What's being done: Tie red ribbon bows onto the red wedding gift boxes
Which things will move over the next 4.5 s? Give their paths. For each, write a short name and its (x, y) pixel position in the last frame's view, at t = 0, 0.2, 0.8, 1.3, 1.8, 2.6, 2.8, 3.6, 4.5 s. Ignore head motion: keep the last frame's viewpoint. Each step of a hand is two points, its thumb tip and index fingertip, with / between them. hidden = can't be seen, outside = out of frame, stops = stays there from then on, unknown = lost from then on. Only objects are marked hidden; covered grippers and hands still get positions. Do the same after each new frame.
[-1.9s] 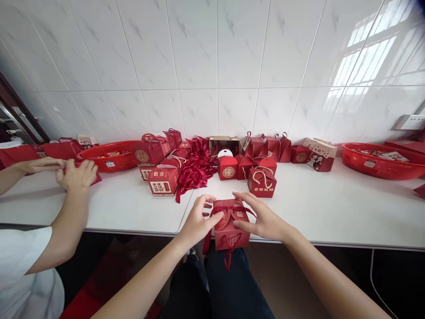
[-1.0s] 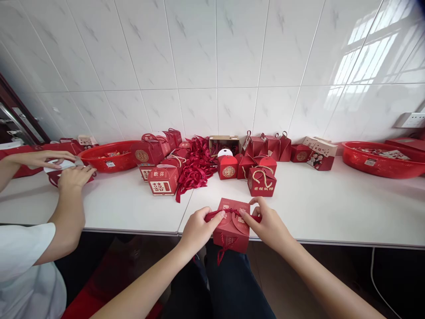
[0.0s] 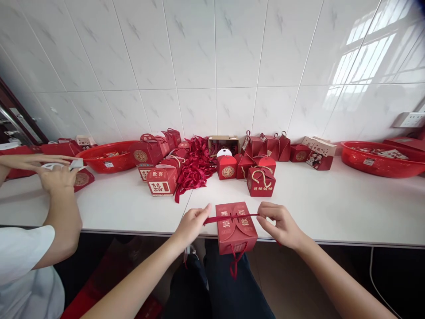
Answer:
red gift box with double-happiness label: (235, 228) (237, 228) (238, 235) (238, 234) (237, 229) (229, 229) (229, 233) hidden (272, 155)
left hand: (215, 207)/(202, 223) (215, 221)/(206, 230) (227, 216)/(240, 210) (234, 221)/(238, 222) (223, 216)/(218, 219) (216, 203)/(208, 213) (221, 204)/(219, 213) (214, 225)/(218, 215) (195, 199)/(191, 191)
right hand: (257, 217)/(268, 228) (257, 212)/(258, 222) (230, 215)/(234, 220) (241, 220)/(246, 223) (247, 217)/(255, 219) (252, 226)/(257, 232) (249, 245)/(245, 216) unknown

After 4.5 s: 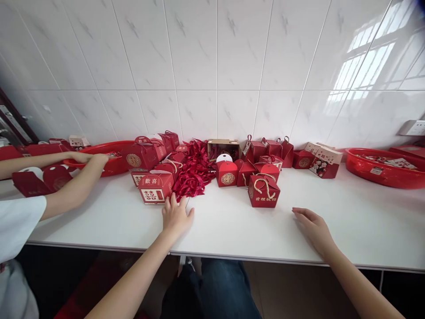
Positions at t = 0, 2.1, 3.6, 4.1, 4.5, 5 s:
red gift box with gold rope handles: (264, 191) (258, 225) (257, 232) (254, 232) (257, 244) (259, 246)
red satin ribbon: hidden (377, 265) (273, 244) (280, 223) (255, 223) (245, 217)
left hand: (192, 209)/(187, 200) (246, 224)/(247, 220) (256, 206)/(261, 209) (245, 213)/(243, 206) (238, 216)/(232, 209) (240, 210)/(240, 221)
right hand: (297, 213)/(292, 212) (388, 283)/(388, 305) (278, 216)/(276, 206) (302, 216)/(289, 223) (254, 213)/(254, 223) (246, 214)/(244, 222)

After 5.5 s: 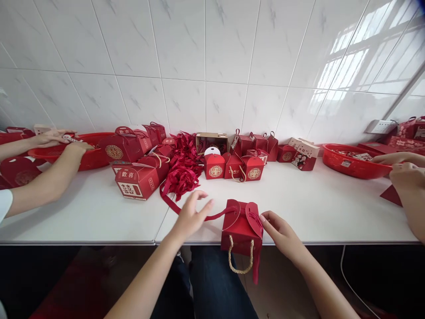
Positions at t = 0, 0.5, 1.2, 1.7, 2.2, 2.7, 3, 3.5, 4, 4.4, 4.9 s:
red gift box with gold rope handles: (242, 227) (241, 228) (240, 228) (242, 230) (246, 230) (247, 229) (247, 229) (244, 229) (243, 229) (233, 225) (234, 226)
red satin ribbon: (238, 211) (241, 215) (239, 211) (241, 209) (244, 204) (245, 201) (250, 166) (243, 186) (243, 178) (232, 210) (233, 211)
left hand: (211, 201)/(208, 199) (221, 210)/(214, 207) (206, 207)/(211, 204) (191, 194)/(189, 190) (230, 151)/(228, 148) (241, 140)/(245, 141) (255, 165)/(239, 139) (239, 179)/(239, 165) (222, 176)/(219, 155) (188, 221)/(194, 219) (227, 213)/(215, 209)
right hand: (262, 216)/(259, 226) (263, 212)/(267, 230) (278, 217)/(274, 208) (296, 201)/(293, 202) (279, 159)/(276, 164) (280, 151)/(270, 159) (261, 162)/(253, 167) (249, 186)/(240, 186) (271, 181)/(261, 176) (288, 215)/(284, 210) (247, 206)/(242, 209)

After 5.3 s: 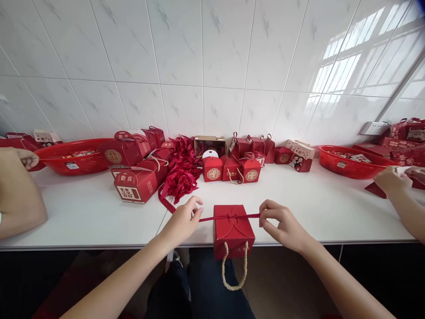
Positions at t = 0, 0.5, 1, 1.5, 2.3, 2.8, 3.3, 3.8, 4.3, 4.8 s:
red gift box with gold rope handles: (232, 231) (241, 240) (236, 241) (234, 244) (233, 238) (230, 238) (248, 226) (290, 176) (236, 171) (241, 157)
red gift box with red cord handles: (250, 170) (250, 170) (250, 170) (250, 170) (250, 170) (250, 170) (250, 170) (250, 170) (214, 173) (211, 174)
red gift box with white inner flap: (212, 167) (212, 167) (212, 167) (212, 167) (212, 167) (212, 167) (212, 167) (212, 167) (188, 158) (186, 158)
red gift box with gold rope handles: (232, 169) (232, 169) (232, 169) (232, 169) (232, 169) (232, 169) (232, 169) (232, 169) (202, 166) (197, 164)
red satin ribbon: (231, 216) (238, 217) (238, 219) (236, 224) (233, 226) (231, 224) (251, 214) (295, 169) (236, 164) (242, 153)
left hand: (204, 209)/(205, 210) (233, 216)/(241, 216) (223, 224)/(239, 220) (231, 228)/(238, 230) (220, 224)/(208, 228) (224, 211)/(212, 218) (241, 202)/(238, 206) (234, 193)/(239, 180) (228, 181)/(221, 166) (224, 185)/(222, 171)
right hand: (260, 220)/(263, 232) (244, 212)/(246, 222) (239, 224)/(240, 230) (239, 230)/(243, 232) (256, 228)/(262, 232) (254, 237)/(260, 245) (249, 248)/(251, 214) (286, 178)/(299, 174) (233, 183)/(239, 168) (233, 164)/(243, 156)

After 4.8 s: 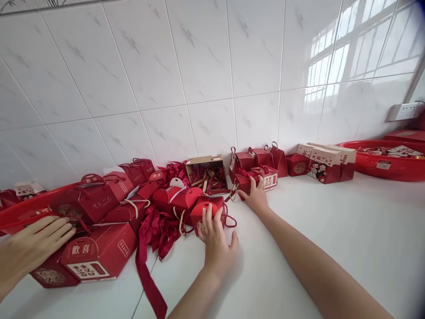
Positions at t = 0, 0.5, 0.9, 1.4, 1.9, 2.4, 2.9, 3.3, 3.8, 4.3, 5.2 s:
red gift box with double-happiness label: (267, 178) (271, 176) (269, 177) (280, 176) (284, 174) (284, 174) (284, 174) (284, 174) (289, 174) (290, 175) (301, 190)
red gift box with gold rope handles: (246, 182) (246, 182) (246, 182) (246, 182) (246, 182) (244, 181) (271, 179) stops
red gift box with red cord handles: (208, 215) (209, 213) (208, 213) (210, 213) (210, 212) (210, 213) (210, 213) (209, 212) (210, 213) (212, 213) (257, 240)
red satin ribbon: (266, 169) (271, 169) (275, 168) (281, 168) (284, 167) (284, 167) (284, 167) (284, 167) (288, 166) (288, 167) (298, 179)
red satin ribbon: (246, 174) (246, 174) (246, 174) (246, 174) (246, 174) (243, 173) (271, 170) stops
left hand: (228, 229)/(223, 208) (229, 230)/(223, 209) (229, 231)/(224, 210) (229, 230)/(224, 209) (228, 230)/(224, 210) (228, 230)/(223, 209) (228, 231)/(223, 209) (228, 230)/(223, 208) (220, 219)/(203, 199) (222, 221)/(209, 202) (207, 304)/(195, 266)
right hand: (238, 189)/(249, 176) (252, 178)/(265, 168) (263, 181)/(267, 171) (270, 181)/(283, 172) (278, 179)/(290, 170) (238, 187)/(239, 175) (265, 180)/(269, 172) (276, 176)/(278, 175) (271, 177)/(294, 169) (266, 181)/(292, 168) unknown

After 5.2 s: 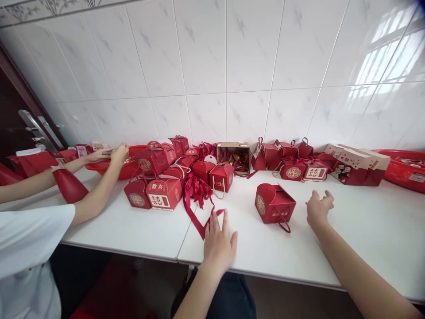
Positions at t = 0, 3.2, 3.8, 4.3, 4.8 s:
red gift box with red cord handles: (274, 204) (239, 251) (243, 257) stops
red satin ribbon: hidden (342, 297) (277, 298) (284, 290) (285, 290)
left hand: (234, 232)/(226, 212) (229, 219)/(231, 220) (225, 235)/(236, 232) (230, 237)/(243, 234) (229, 237)/(244, 234)

